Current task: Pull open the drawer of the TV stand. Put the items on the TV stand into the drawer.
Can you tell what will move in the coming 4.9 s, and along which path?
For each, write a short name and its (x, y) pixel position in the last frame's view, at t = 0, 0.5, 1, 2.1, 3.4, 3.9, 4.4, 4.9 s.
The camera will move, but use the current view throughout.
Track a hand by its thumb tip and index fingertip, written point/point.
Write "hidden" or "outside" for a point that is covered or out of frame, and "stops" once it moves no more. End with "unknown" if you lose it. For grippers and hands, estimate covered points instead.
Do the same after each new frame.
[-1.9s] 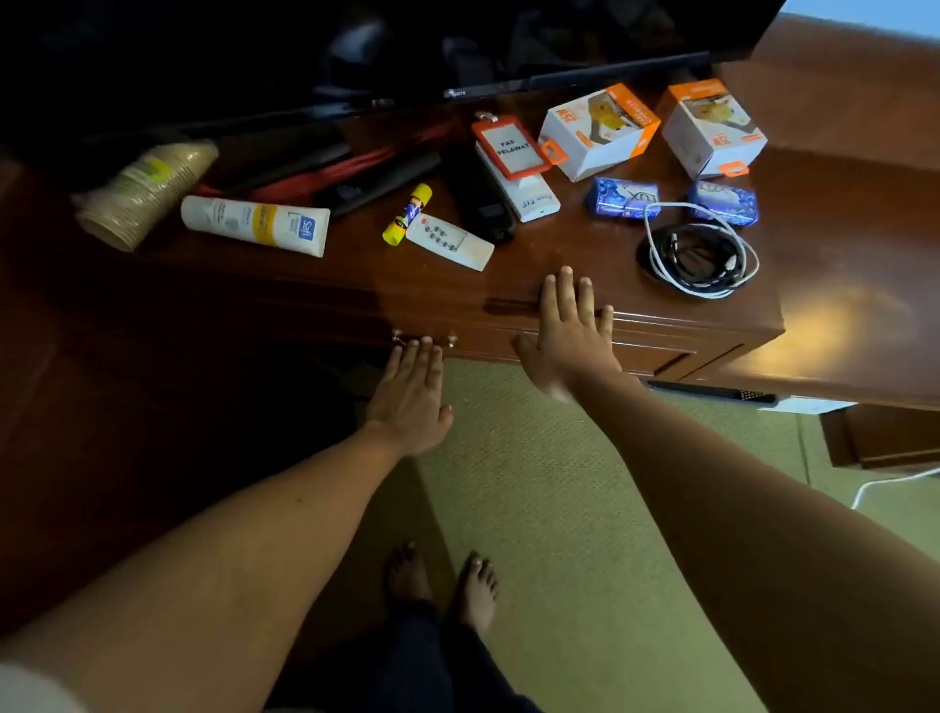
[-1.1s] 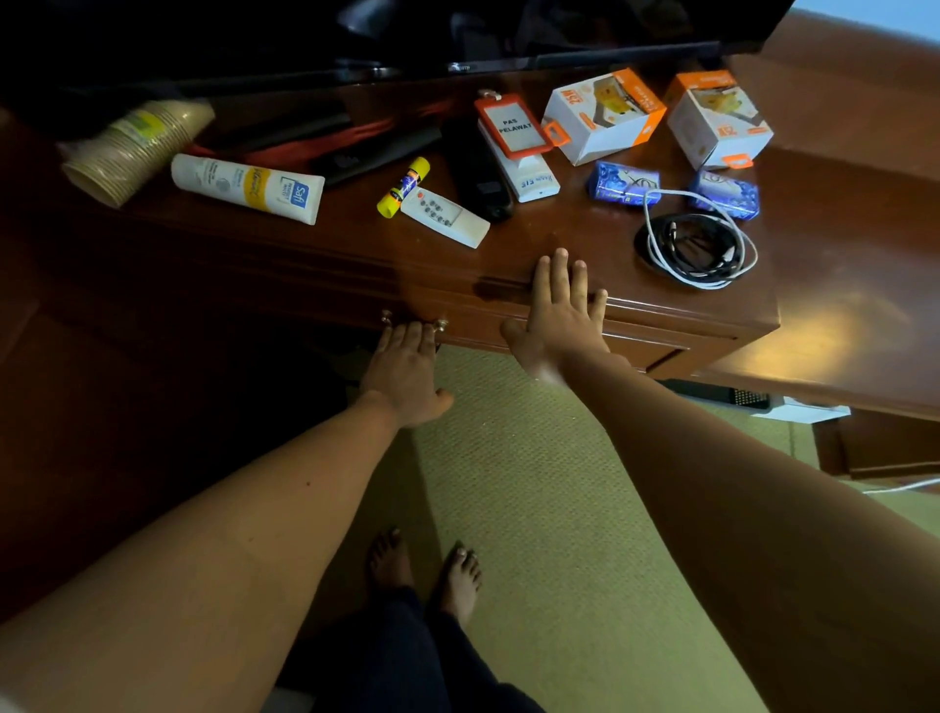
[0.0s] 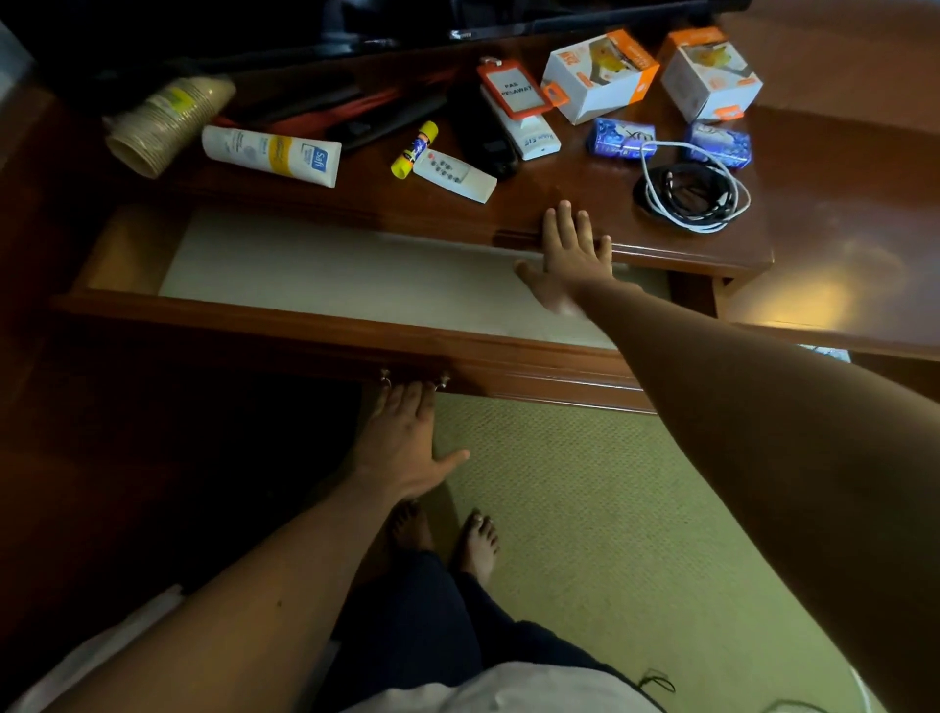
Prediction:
wooden drawer: (404, 312) (394, 334) (389, 342) (590, 302) stops
orange and white charger box: (599, 75) (599, 75) (599, 75) (599, 75) (601, 77) (612, 89) (597, 78) (606, 82)
orange and white charger box: (709, 74) (709, 74) (709, 74) (709, 74) (688, 71) (689, 90) stops
left hand: (470, 447)/(428, 378) (464, 497)/(423, 423) (455, 527)/(418, 447) (522, 298)/(521, 249) (622, 89)/(649, 45) (634, 66)/(643, 47) (646, 74)/(629, 54) (668, 69)/(604, 42)
right hand: (518, 261)/(553, 211) (515, 271)/(554, 217) (516, 278)/(554, 224) (562, 278)/(569, 233) (719, 103)/(713, 62) (739, 74)/(735, 34) (707, 80)/(712, 52) (681, 45)/(733, 50)

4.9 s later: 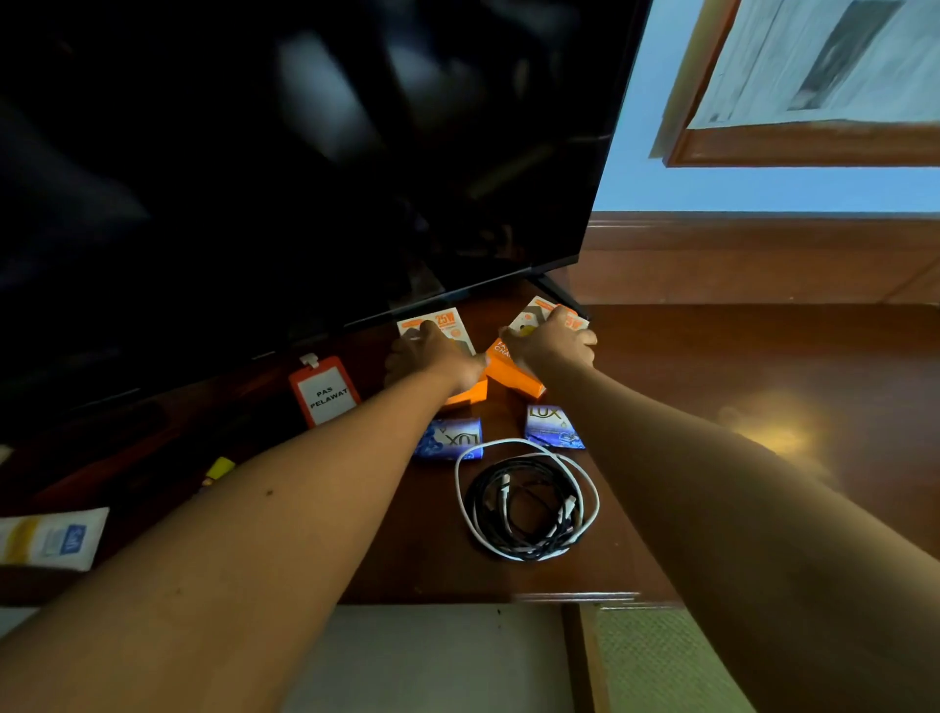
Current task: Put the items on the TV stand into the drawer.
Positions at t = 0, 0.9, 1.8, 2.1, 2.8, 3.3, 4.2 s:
orange and white charger box: (444, 353) (445, 361) outside outside outside outside outside
orange and white charger box: (535, 345) (556, 356) outside outside outside outside outside
left hand: (488, 356)/(424, 330) (483, 377)/(437, 328) outside/(387, 712) outside/(399, 699) outside/(424, 672) outside/(454, 685) (455, 510)/(461, 461)
right hand: (500, 326)/(564, 313) (510, 347)/(564, 305) outside outside/(537, 705) outside/(519, 695) outside/(525, 698) (533, 512)/(528, 471)

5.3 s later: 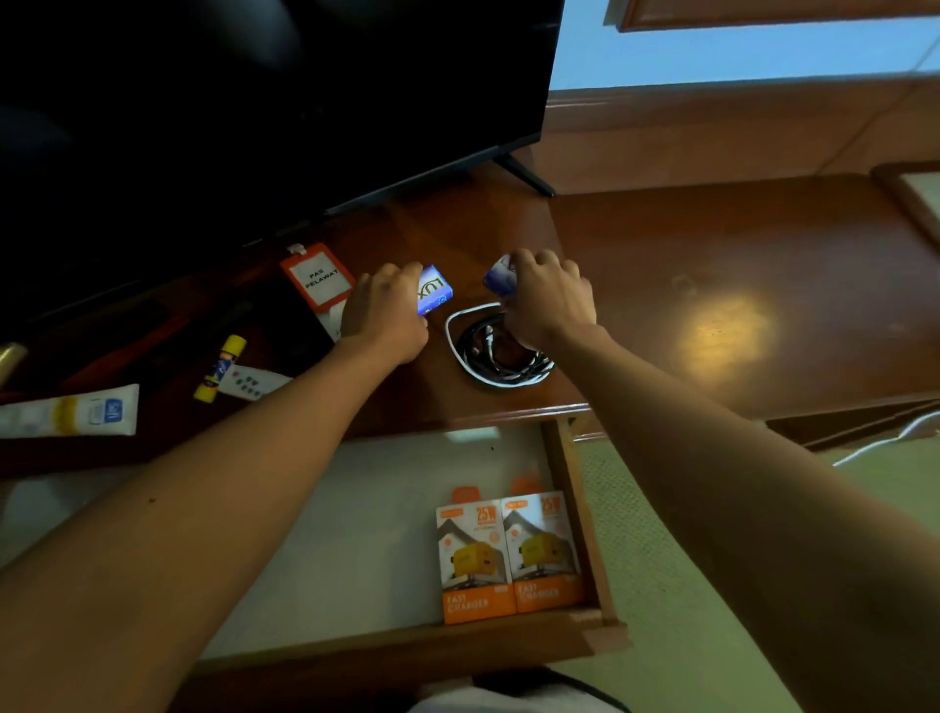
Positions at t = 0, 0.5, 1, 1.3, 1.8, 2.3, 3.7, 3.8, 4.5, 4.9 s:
blue Lux soap bar: (423, 291) (375, 476) (405, 567) (413, 583) (423, 585) (423, 593) stops
blue Lux soap bar: (505, 276) (441, 477) (451, 525) (456, 518) (424, 493) (394, 495) (411, 521) stops
left hand: (424, 321)/(413, 262) (382, 513)/(361, 450) (416, 605)/(400, 521) (415, 577)/(406, 569) (399, 581)/(420, 560) (345, 573)/(355, 530) (307, 530)/(314, 489) (297, 495)/(307, 467) (313, 317)/(271, 303) (319, 323)/(262, 300)
right hand: (510, 304)/(516, 262) (426, 501)/(451, 438) (436, 546)/(460, 502) (438, 535)/(467, 502) (414, 509)/(434, 481) (381, 504)/(406, 472) (347, 499)/(358, 481) (338, 476)/(347, 467) (329, 336)/(362, 295) (335, 356)/(380, 306)

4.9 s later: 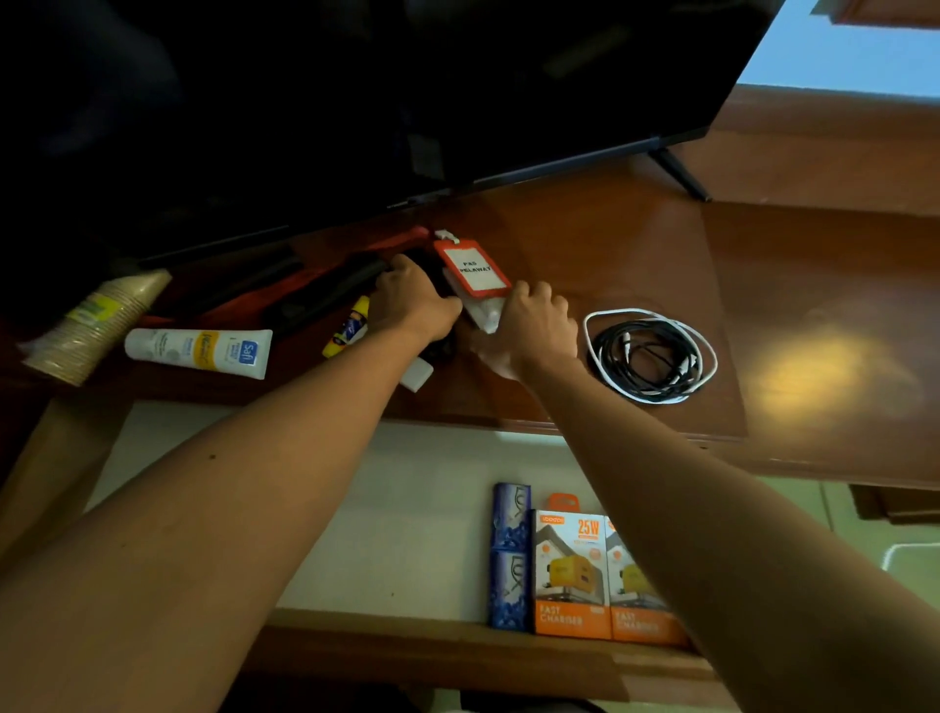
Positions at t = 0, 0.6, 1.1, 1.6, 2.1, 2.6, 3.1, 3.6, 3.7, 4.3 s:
rounded black remote: (435, 304) (456, 326) (439, 427) (419, 507) (412, 526) (419, 529) (435, 535) (434, 534) (435, 534) (439, 541)
slim white box with green stripe: (482, 304) (504, 327) (489, 446) (465, 545) (459, 553) (461, 571) (464, 574) (462, 574) (460, 576) (423, 583)
left hand: (455, 300)/(400, 266) (482, 328)/(445, 301) (454, 453)/(428, 399) (428, 531)/(401, 475) (421, 549)/(399, 495) (432, 547)/(399, 504) (446, 566)/(417, 516) (442, 569)/(416, 514) (437, 563)/(414, 513) (312, 373)/(317, 351)
right hand: (469, 337)/(518, 292) (484, 354)/(535, 331) (464, 483)/(524, 458) (435, 577)/(498, 552) (450, 595)/(489, 544) (445, 546)/(466, 495) (455, 542)/(464, 493) (456, 543)/(465, 496) (453, 540)/(462, 492) (369, 381)/(385, 349)

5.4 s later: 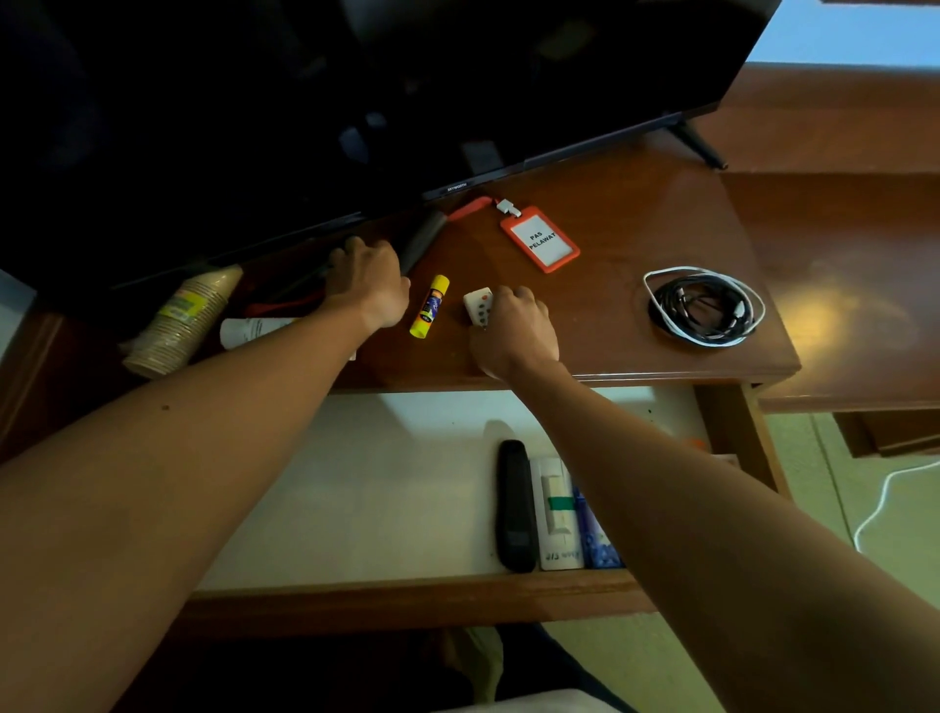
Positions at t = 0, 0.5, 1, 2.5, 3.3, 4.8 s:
small white remote: (482, 310) (498, 362) (511, 460) (480, 532) (483, 532) (425, 526)
long black remote: (399, 265) (443, 332) (442, 461) (446, 510) (451, 510) (433, 512)
slim black remote: (301, 282) (301, 282) (301, 282) (301, 282) (301, 282) (316, 262)
left hand: (405, 276)/(380, 258) (454, 363)/(424, 345) (451, 490)/(422, 474) (446, 537)/(427, 507) (462, 483)/(444, 435) (299, 285)/(302, 274)
right hand: (480, 328)/(495, 297) (483, 376)/(511, 353) (496, 478)/(525, 443) (480, 508)/(489, 495) (489, 503)/(483, 486) (406, 313)/(434, 291)

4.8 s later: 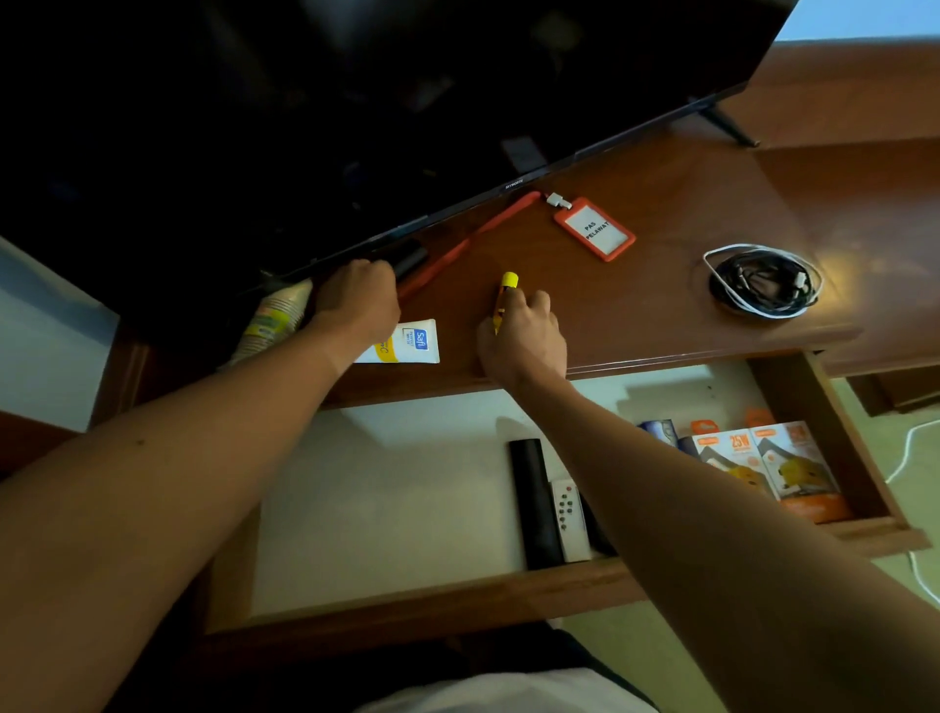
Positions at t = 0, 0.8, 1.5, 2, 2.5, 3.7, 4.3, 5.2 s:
slim black remote: (385, 269) (413, 272) (481, 384) (452, 505) (466, 508) (490, 503) (485, 519) (485, 519)
yellow glue stick: (504, 301) (505, 291) (510, 407) (506, 514) (514, 533) (516, 532) (512, 542) (512, 542)
left hand: (377, 293)/(376, 282) (396, 282)/(396, 267) (482, 412)/(469, 370) (468, 503)/(445, 483) (484, 494)/(450, 471) (478, 504)/(453, 469) (304, 401)/(304, 370) (289, 330)/(247, 323)
right hand: (490, 311)/(510, 288) (502, 304)/(517, 263) (498, 425)/(509, 383) (510, 521)/(510, 476) (510, 529)/(516, 494) (515, 523)/(505, 483) (397, 396)/(397, 363) (368, 376)/(405, 326)

